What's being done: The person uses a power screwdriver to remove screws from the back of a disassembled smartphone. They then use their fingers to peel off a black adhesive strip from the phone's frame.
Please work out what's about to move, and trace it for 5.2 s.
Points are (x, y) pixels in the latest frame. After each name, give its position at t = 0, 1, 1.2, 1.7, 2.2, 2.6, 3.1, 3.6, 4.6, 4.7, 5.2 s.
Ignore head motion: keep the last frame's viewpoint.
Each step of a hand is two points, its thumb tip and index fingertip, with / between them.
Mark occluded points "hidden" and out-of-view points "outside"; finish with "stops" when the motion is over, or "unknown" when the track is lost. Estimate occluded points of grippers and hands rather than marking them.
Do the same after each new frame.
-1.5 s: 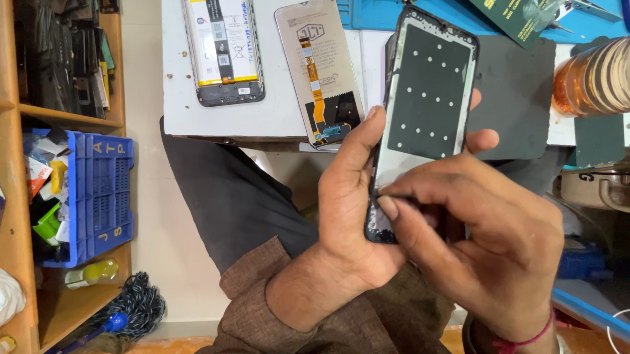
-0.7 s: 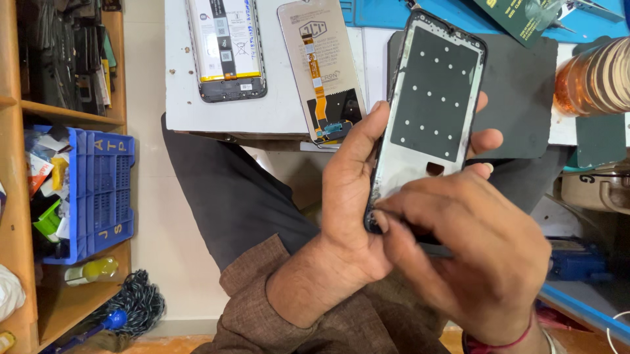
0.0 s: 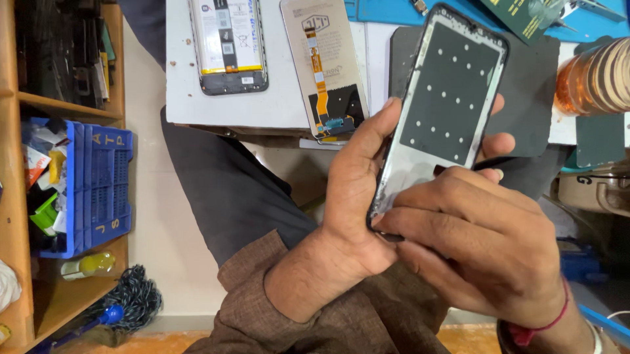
black and silver phone frame: (438, 129) (452, 174) (451, 175) (449, 167) (443, 158) (365, 111) (409, 274) (428, 231) stops
small thin metal blade: (389, 236) hidden hidden hidden hidden (449, 204) hidden hidden (412, 173) (407, 175) (396, 197)
left hand: (389, 111)/(468, 103) (422, 134)/(468, 149) (420, 142)/(463, 156) (414, 135)/(460, 146) (406, 120)/(440, 137) (384, 162)/(362, 62) (321, 174)/(399, 189) (363, 159)/(434, 147) (367, 159)/(439, 142) (368, 160)/(439, 141) (373, 160)/(444, 150)
right hand: (396, 245)/(392, 218) (439, 259)/(407, 243) (437, 264)/(411, 245) (437, 270)/(416, 247) (446, 270)/(422, 250) (452, 211)/(441, 198) (441, 231)/(434, 221) (423, 190)/(436, 167) (405, 175)/(423, 168) (403, 177)/(421, 170) (394, 199)/(405, 177)

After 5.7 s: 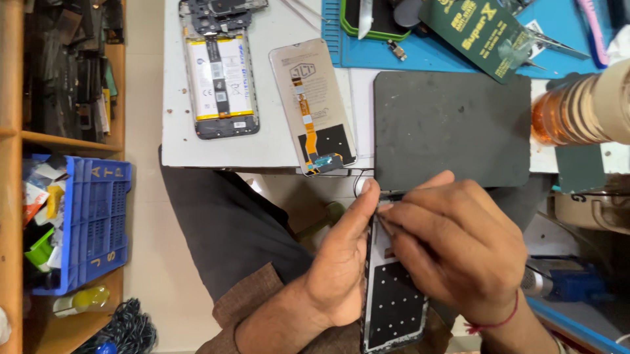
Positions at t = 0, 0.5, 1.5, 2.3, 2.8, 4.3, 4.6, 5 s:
black and silver phone frame: (399, 267) (399, 265) (388, 249) (394, 239) (389, 261) (387, 257) stops
small thin metal blade: (388, 221) hidden hidden hidden hidden (364, 249) (361, 245) (363, 244)
left hand: (370, 183)/(444, 185) (366, 176)/(431, 204) (352, 154)/(431, 161) (355, 142)/(435, 152) (342, 143)/(441, 169) (343, 144)/(433, 172) (337, 142)/(430, 168) (337, 144)/(425, 170)
right hand: (391, 217)/(396, 203) (391, 206)/(396, 193) (378, 237)/(372, 224) (381, 257)/(379, 247) (388, 225)/(390, 200) (370, 250)/(370, 228) (364, 251)/(366, 230) (367, 250)/(372, 232)

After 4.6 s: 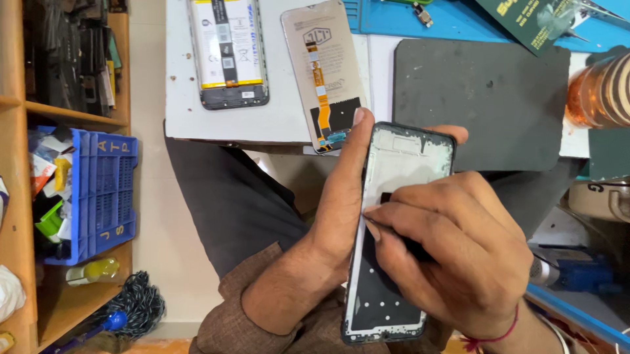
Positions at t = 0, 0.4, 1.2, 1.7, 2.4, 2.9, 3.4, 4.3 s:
black and silver phone frame: (399, 234) (400, 236) (399, 236) (398, 238) (386, 218) (382, 218) (381, 213) (369, 209)
small thin metal blade: (377, 223) (378, 222) (377, 222) (375, 228) (362, 247) (352, 280) hidden hidden
left hand: (354, 109)/(457, 142) (354, 112)/(451, 144) (352, 117)/(447, 147) (352, 117)/(448, 148) (328, 102)/(431, 129) (340, 105)/(428, 131) (336, 101)/(421, 126) (321, 97)/(412, 122)
right hand: (379, 230)/(384, 207) (382, 229)/(390, 209) (380, 230)/(387, 206) (375, 237)/(382, 214) (362, 254)/(365, 234) (361, 282)/(361, 265) (361, 280)/(357, 264) (345, 329)/(342, 306)

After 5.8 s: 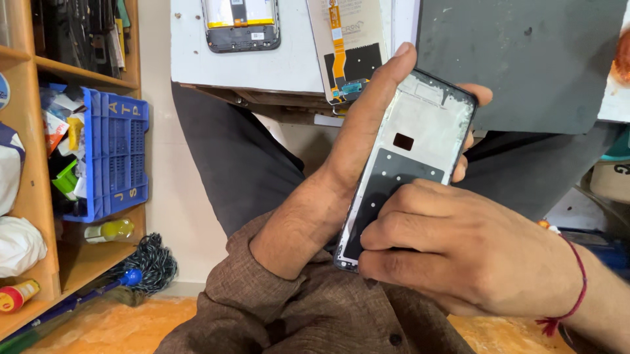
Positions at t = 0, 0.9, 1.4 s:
black and silver phone frame: (406, 177) (400, 175) (462, 110)
left hand: (400, 47)/(483, 104) (391, 55)/(470, 102) outside
right hand: (398, 287)/(368, 265) (407, 280)/(378, 261) (570, 112)/(576, 117)

